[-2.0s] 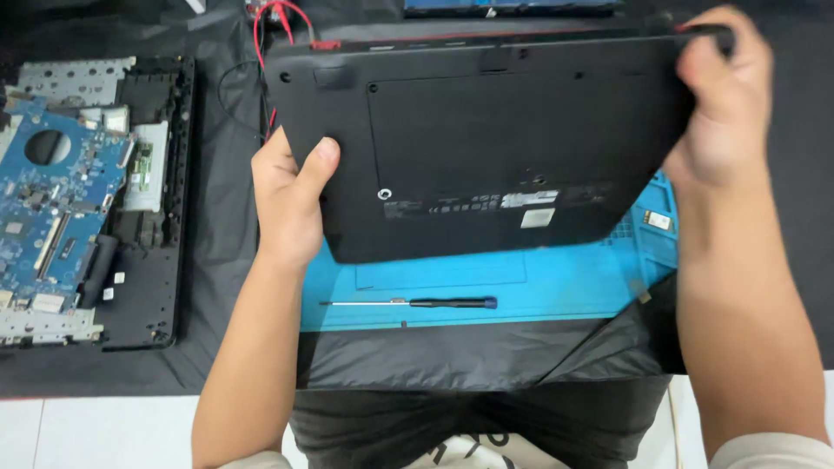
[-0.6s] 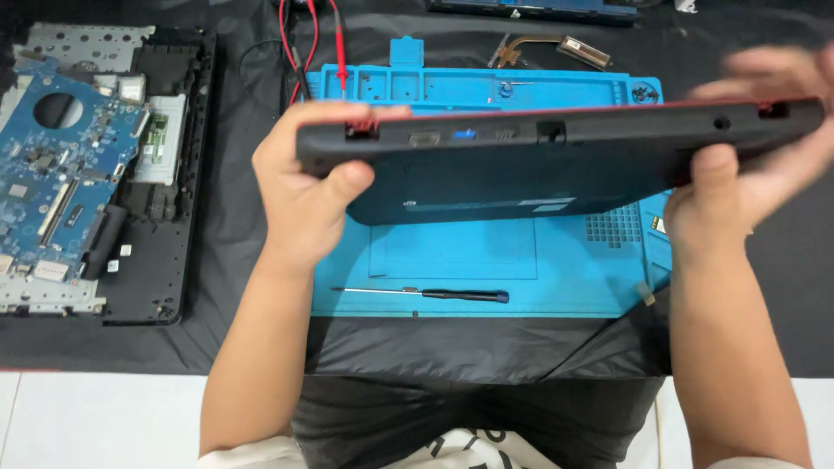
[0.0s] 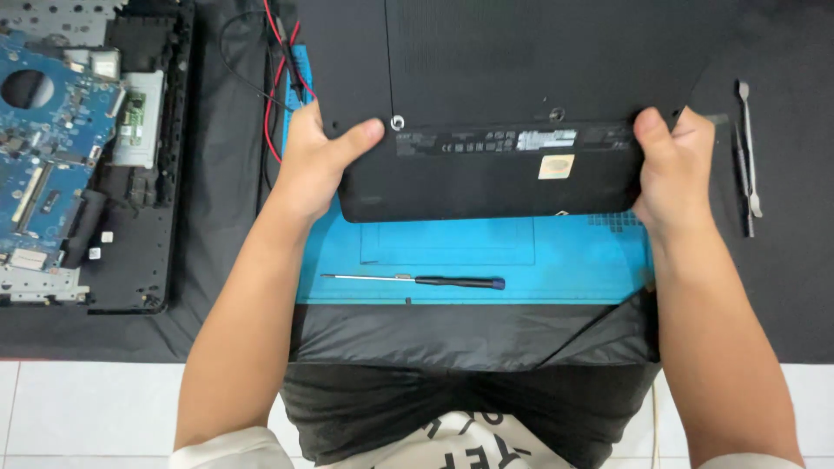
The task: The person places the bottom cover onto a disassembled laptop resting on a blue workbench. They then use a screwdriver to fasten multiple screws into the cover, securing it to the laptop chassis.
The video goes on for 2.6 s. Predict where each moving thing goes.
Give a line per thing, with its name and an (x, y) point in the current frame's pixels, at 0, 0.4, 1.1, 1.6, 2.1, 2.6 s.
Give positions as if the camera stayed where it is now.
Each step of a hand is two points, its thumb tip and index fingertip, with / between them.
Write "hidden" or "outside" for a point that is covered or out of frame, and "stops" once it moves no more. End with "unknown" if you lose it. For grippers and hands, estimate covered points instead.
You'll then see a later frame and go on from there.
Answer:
black laptop with red trim: (502, 98) (480, 120) (493, 124) (500, 120) (494, 125) (505, 134)
screwdriver with black and blue handle: (420, 280) (420, 280) (420, 280) (420, 280) (420, 280) (430, 265)
left hand: (378, 127)/(375, 87) (379, 138)/(345, 76) (397, 137)/(372, 49) (393, 148)/(375, 46) (393, 155)/(377, 61) (413, 126)/(388, 46)
right hand: (646, 118)/(624, 97) (592, 135)/(589, 91) (560, 246)/(595, 152) (563, 212)/(533, 197) (528, 245)/(517, 205) (465, 283)/(455, 250)

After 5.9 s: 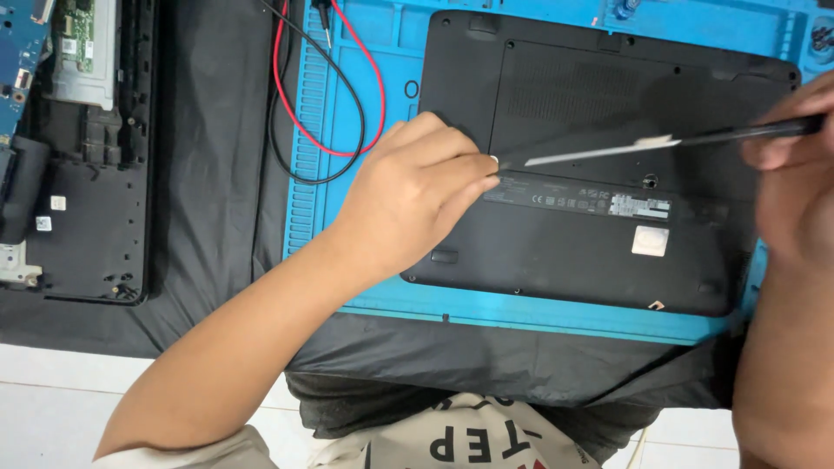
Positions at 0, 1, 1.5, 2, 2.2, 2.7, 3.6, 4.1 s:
screwdriver with black and blue handle: (691, 139) outside (624, 48) (654, 118) (665, 144) (668, 154) (662, 155) (645, 152)
left hand: (489, 186)/(490, 170) (481, 220)/(487, 192) (482, 182)/(478, 118) (473, 183)/(477, 160) (467, 178)/(478, 156) (457, 178)/(464, 166) (454, 167)/(461, 153) (460, 163)/(456, 159)
right hand: (827, 127)/(799, 146) outside unknown

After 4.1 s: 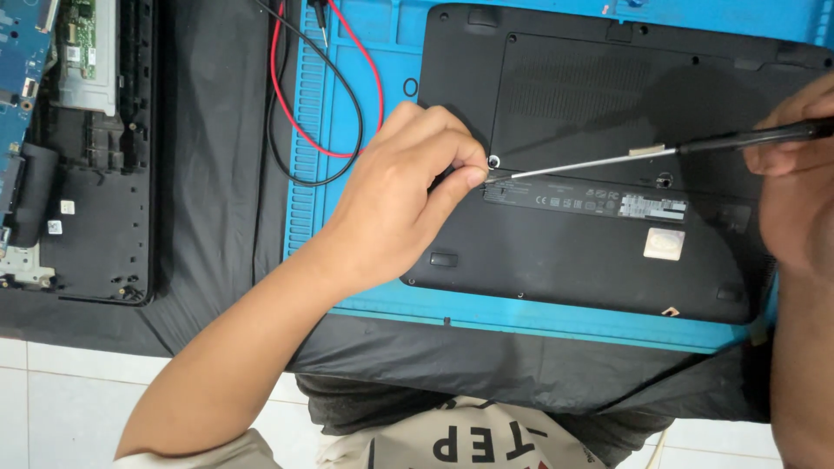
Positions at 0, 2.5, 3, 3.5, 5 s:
screwdriver with black and blue handle: (680, 150) hidden (649, 105) (568, 131) (574, 128)
left hand: (476, 175)/(471, 172) (463, 199)/(496, 151) (467, 199)/(501, 148) (465, 197)/(502, 143) (467, 193)/(496, 142)

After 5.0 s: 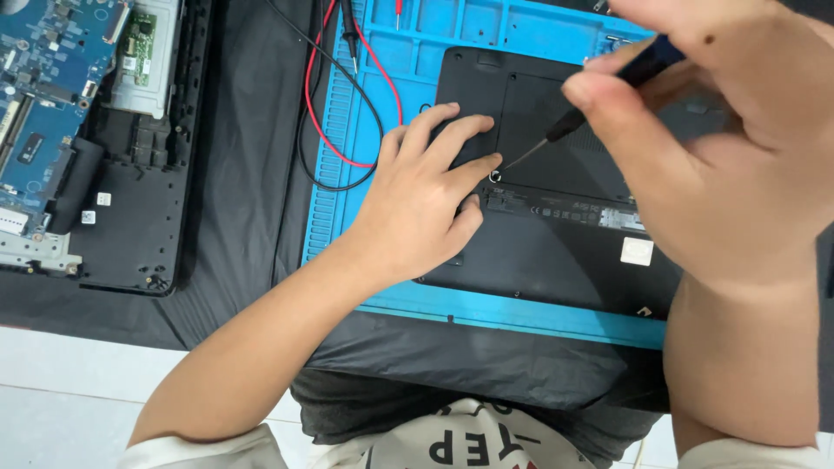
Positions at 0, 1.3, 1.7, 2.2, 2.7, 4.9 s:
screwdriver with black and blue handle: (558, 130) (549, 124) (550, 130) (554, 136) (549, 137) (620, 131)
left hand: (466, 204)/(492, 160) (473, 185)/(475, 174) (473, 186)/(475, 177) (472, 199)/(476, 183) (470, 193)/(483, 172) (487, 212)/(485, 193)
right hand: (603, 80)/(624, 6) (601, 104)/(623, 40) (568, 96)/(619, 10) (571, 112)/(620, 48) (622, 118)/(622, 62) (817, 68)/(727, 90)

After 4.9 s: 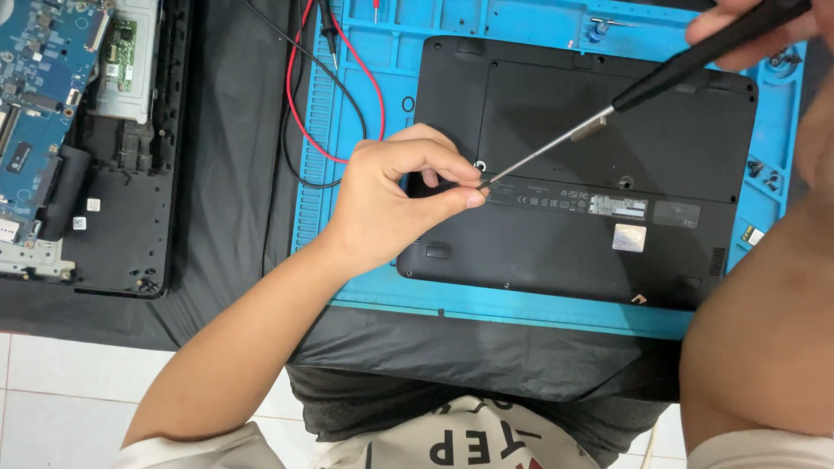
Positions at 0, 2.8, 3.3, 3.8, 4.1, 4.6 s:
screwdriver with black and blue handle: (620, 104) hidden hidden (709, 146) (739, 133) (717, 132)
left hand: (477, 199)/(473, 180) (483, 220)/(481, 165) (481, 219)/(478, 166) (469, 219)/(480, 171) (465, 216)/(479, 170) (488, 234)/(492, 159)

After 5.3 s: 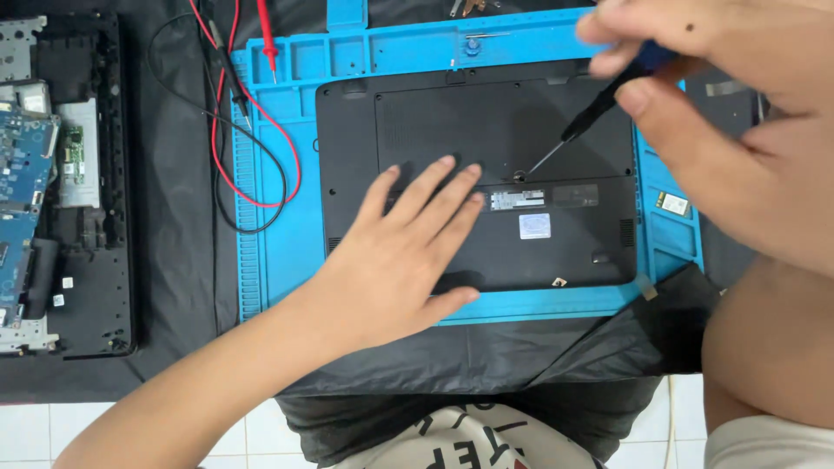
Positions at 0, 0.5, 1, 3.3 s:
left hand: (471, 294)/(469, 196) (505, 269)/(496, 173) (506, 266)/(498, 174) (416, 216)/(409, 211)
right hand: (642, 80)/(617, 33) (610, 94)/(601, 40) (606, 109)/(618, 62) unknown

